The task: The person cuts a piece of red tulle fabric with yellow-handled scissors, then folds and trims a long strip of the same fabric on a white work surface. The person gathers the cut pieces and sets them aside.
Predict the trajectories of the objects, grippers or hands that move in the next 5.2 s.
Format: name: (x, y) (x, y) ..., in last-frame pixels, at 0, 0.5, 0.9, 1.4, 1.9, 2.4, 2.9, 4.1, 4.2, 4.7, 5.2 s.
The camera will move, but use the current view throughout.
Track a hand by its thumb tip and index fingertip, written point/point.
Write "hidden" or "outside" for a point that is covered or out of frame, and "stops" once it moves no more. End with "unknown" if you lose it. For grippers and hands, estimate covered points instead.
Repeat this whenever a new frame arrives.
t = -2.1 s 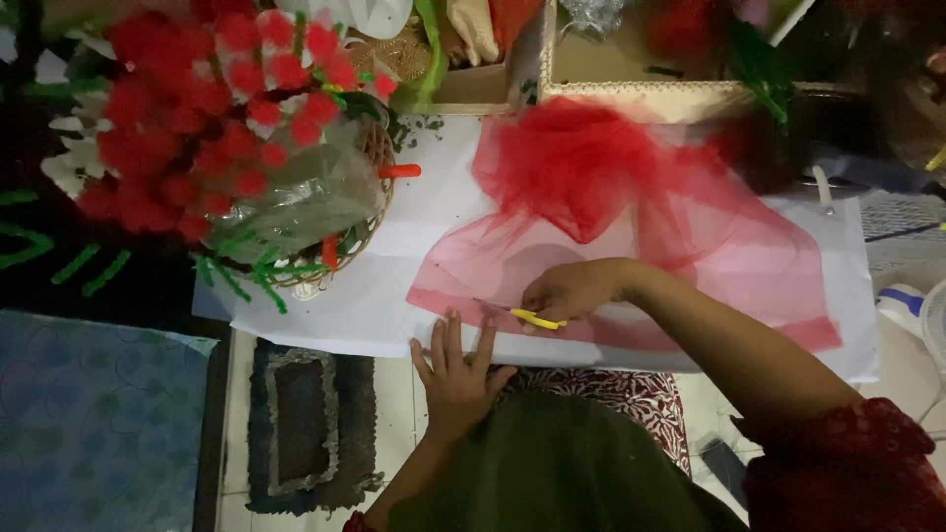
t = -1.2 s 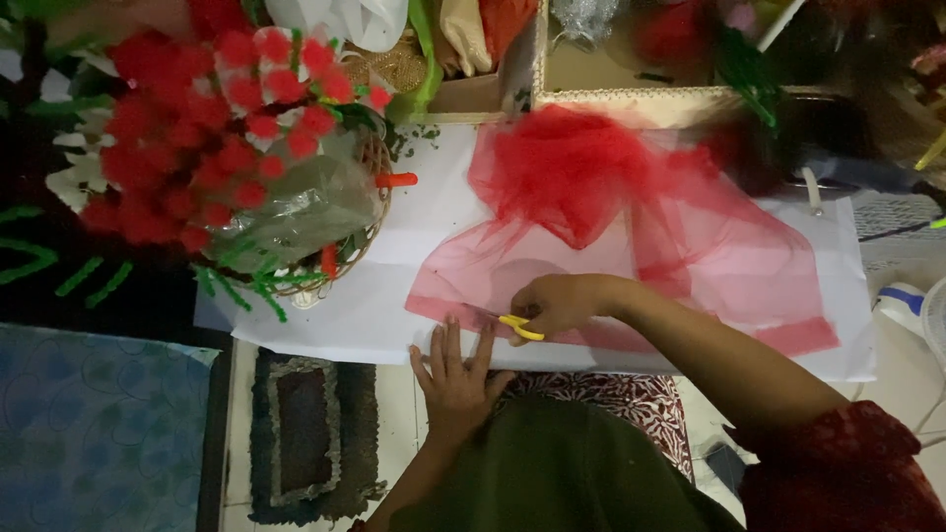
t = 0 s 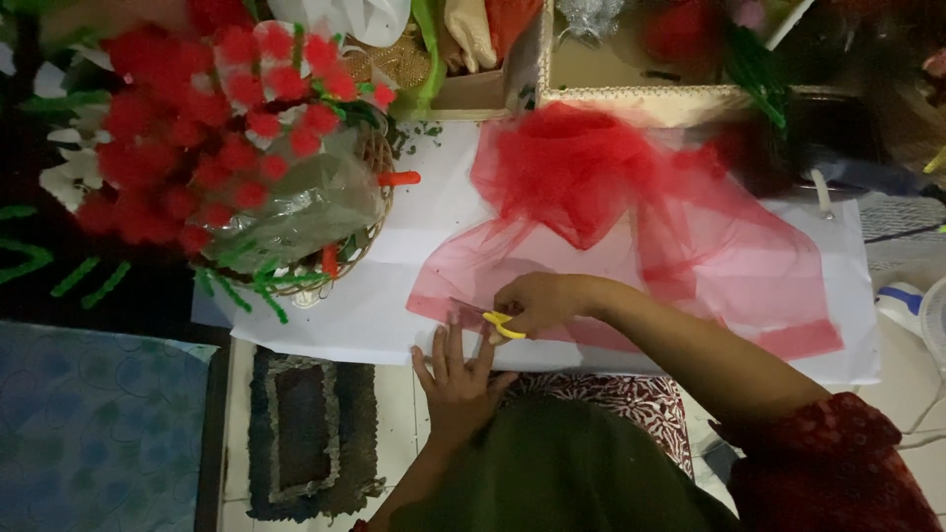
yellow-handled scissors: (492, 318) (489, 316) (483, 314) (478, 313) (469, 312) (461, 312) (458, 310) (481, 298) (481, 300) (479, 313) (454, 306)
long red tulle strip: (600, 335) (596, 334) (593, 334) (589, 333) (583, 331) (580, 332) (579, 332) (589, 335) (590, 336) (589, 337) (574, 336)
left hand: (518, 371)/(488, 330) (516, 371)/(488, 328) (518, 374)/(486, 333) (515, 372)/(485, 336) (516, 371)/(487, 332) (516, 373)/(486, 333) (514, 371)/(488, 328) (516, 382)/(486, 335) (516, 383)/(480, 336) (475, 345)/(430, 309) (476, 346)/(429, 312)
right hand: (491, 341)/(518, 331) (492, 342)/(514, 326) (494, 325)/(508, 326) (494, 323)/(509, 318) (489, 318)/(503, 319) (454, 339)/(487, 320) (456, 334)/(481, 320) (473, 315)/(503, 317) (492, 316)/(506, 321) (483, 325)/(490, 327) (453, 320)/(475, 322)

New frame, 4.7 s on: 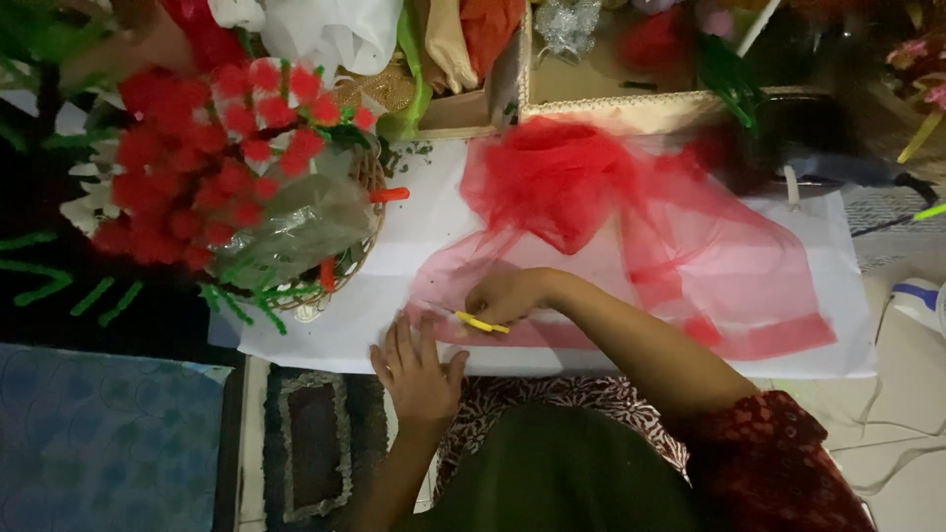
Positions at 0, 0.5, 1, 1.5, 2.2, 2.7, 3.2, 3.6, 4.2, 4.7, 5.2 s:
yellow-handled scissors: (467, 318) (442, 311) (500, 287) (649, 252) (610, 210) (595, 191) (584, 187) (592, 197) stops
large bunched red tulle fabric: (581, 214) (579, 215) (590, 217) (587, 214) (577, 180) (529, 170) (530, 186) (527, 193) stops
long red tulle strip: (572, 337) (558, 336) (610, 340) stops
left hand: (467, 351)/(423, 317) (469, 352)/(423, 320) (454, 342)/(412, 309) (528, 272)/(522, 241) (569, 228)/(575, 192) (508, 196)/(499, 155) (532, 174)/(520, 149) (524, 132)/(518, 117) (507, 142)/(504, 133) (483, 110)/(482, 107) (483, 89)/(482, 77)
right hand: (473, 330)/(481, 332) (443, 326)/(465, 328) (505, 310)/(500, 299) (643, 260)/(660, 221) (571, 227)/(581, 191) (605, 209)/(618, 181) (585, 213)/(593, 199) (463, 403)/(457, 358) (440, 495)/(450, 487) (453, 512)/(439, 518) (488, 510)/(461, 516)

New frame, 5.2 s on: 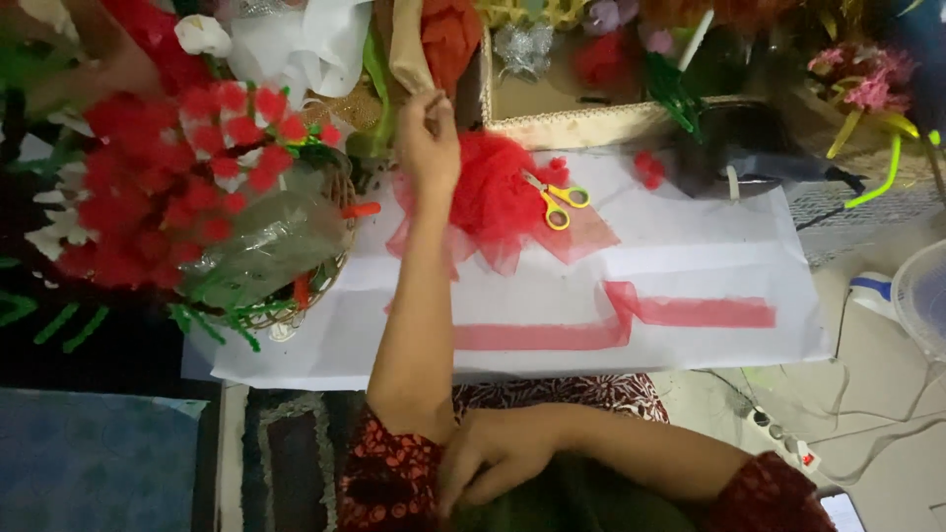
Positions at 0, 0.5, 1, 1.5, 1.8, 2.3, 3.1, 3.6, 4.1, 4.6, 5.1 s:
yellow-handled scissors: (554, 198) (554, 198) (554, 198) (554, 198) (554, 198) (554, 198) (554, 198) (530, 195) (608, 180) (628, 194) (628, 194)
large bunched red tulle fabric: (488, 195) (488, 195) (458, 193) (464, 202) (459, 198) (453, 194) (457, 198) (454, 193) (458, 196) (459, 196) (460, 177)
small red tulle pieces: (649, 170) (649, 170) (649, 170) (649, 170) hidden hidden (551, 110) (559, 109) stops
small red tulle tuft: (556, 171) (556, 171) (556, 171) (576, 181) hidden hidden hidden hidden hidden hidden hidden
left hand: (444, 104)/(442, 94) (356, 30)/(367, 11) (531, 221)/(530, 190) (503, 236)/(496, 217) (487, 225)/(474, 208) (479, 228)/(469, 203) (481, 227)/(471, 202) (477, 224)/(471, 199) (482, 224)/(472, 198) (518, 227)/(512, 176) (475, 217)/(454, 196)
right hand: (464, 507)/(438, 517) (472, 480)/(473, 485) (544, 217)/(532, 201) (569, 178)/(568, 171) (628, 177)/(625, 169) (616, 181)/(613, 180) (547, 75)/(550, 64) (532, 217)/(534, 195) (616, 193)/(616, 175) (510, 234)/(501, 204) (533, 212)/(519, 182)

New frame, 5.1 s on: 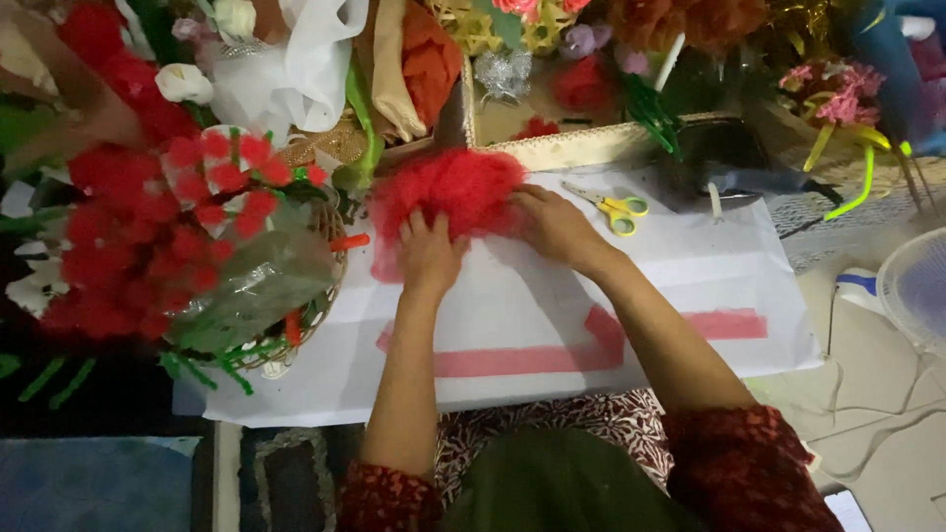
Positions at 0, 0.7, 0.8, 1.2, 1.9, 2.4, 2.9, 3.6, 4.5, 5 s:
long red tulle strip: (573, 358) (573, 358) (573, 358) (575, 356) (577, 342) (575, 316) (569, 318) (555, 321) stops
left hand: (465, 237)/(443, 217) (493, 329)/(491, 310) (492, 341)/(487, 322) (479, 357)/(465, 339) (427, 337)/(427, 338) (395, 337)/(397, 334) (384, 338)/(386, 325) (375, 325)/(362, 319) (559, 378)/(565, 357) (517, 351)/(509, 326)
right hand: (522, 230)/(507, 201) (788, 312)/(779, 300) (776, 315)/(767, 304) (737, 318)/(745, 316) (746, 288)/(747, 283) (758, 289)/(763, 286) (749, 295)/(753, 283) (784, 289)/(787, 275) (661, 298)/(655, 296) (641, 323)/(637, 315)

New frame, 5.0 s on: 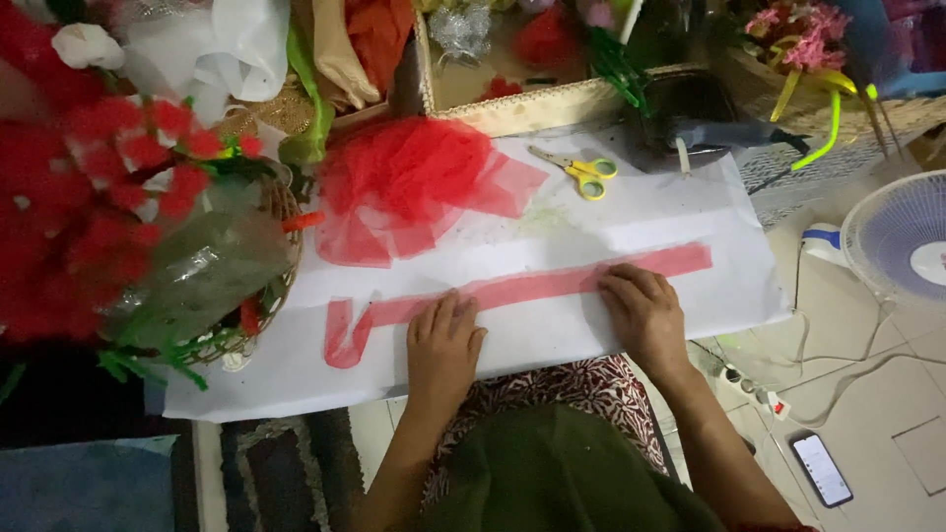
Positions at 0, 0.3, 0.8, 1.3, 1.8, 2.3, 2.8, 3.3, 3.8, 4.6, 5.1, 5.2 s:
large bunched red tulle fabric: (409, 183) (409, 183) (409, 183) (409, 183) (409, 183) (409, 183) (409, 183) (409, 183) (409, 183) (397, 173) (373, 172) (375, 170)
long red tulle strip: (511, 290) (506, 293) (507, 295) (509, 299) (510, 298) (506, 303) (507, 304) (507, 303) (490, 306) stops
left hand: (483, 328)/(474, 303) (472, 327)/(460, 308) (466, 306)/(459, 294) (471, 309)/(466, 306) (475, 311)/(463, 306) (474, 312)/(468, 313) (468, 311)/(464, 291) (467, 307)/(466, 289) (450, 297)/(447, 278) (417, 236)/(393, 219) (409, 200)/(406, 182) (411, 196)/(407, 176)
right hand: (606, 292)/(602, 284) (680, 256)/(694, 249) (674, 260)/(688, 258) (684, 256)/(696, 243) (681, 255)/(692, 239) (685, 255)/(691, 238) (722, 262)/(719, 241) (628, 228)/(622, 215) (585, 193)/(580, 174) (460, 233)/(461, 202) (416, 244)/(412, 221) (429, 230)/(425, 218)

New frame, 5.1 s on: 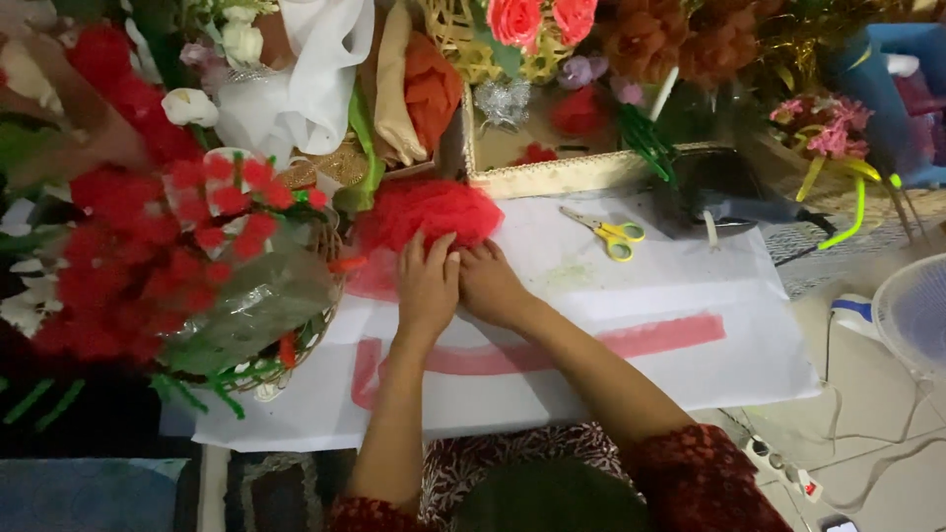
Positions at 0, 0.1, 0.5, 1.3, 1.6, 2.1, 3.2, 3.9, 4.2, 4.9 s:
left hand: (454, 251)/(452, 233) (455, 247)/(452, 227) (467, 250)/(459, 230) (466, 261)/(458, 241) (467, 253)/(457, 237) (494, 255)/(487, 244) (471, 243)/(474, 257) (459, 239)/(468, 248) (495, 257)/(482, 249) (461, 248)/(468, 234)
right hand: (454, 291)/(451, 269) (467, 279)/(464, 267) (497, 238)/(487, 228) (499, 232)/(502, 227) (520, 226)/(520, 218) (503, 245)/(496, 237) (521, 224)/(517, 221) (509, 241)/(515, 228) (507, 243)/(507, 234) (512, 244)/(508, 231)

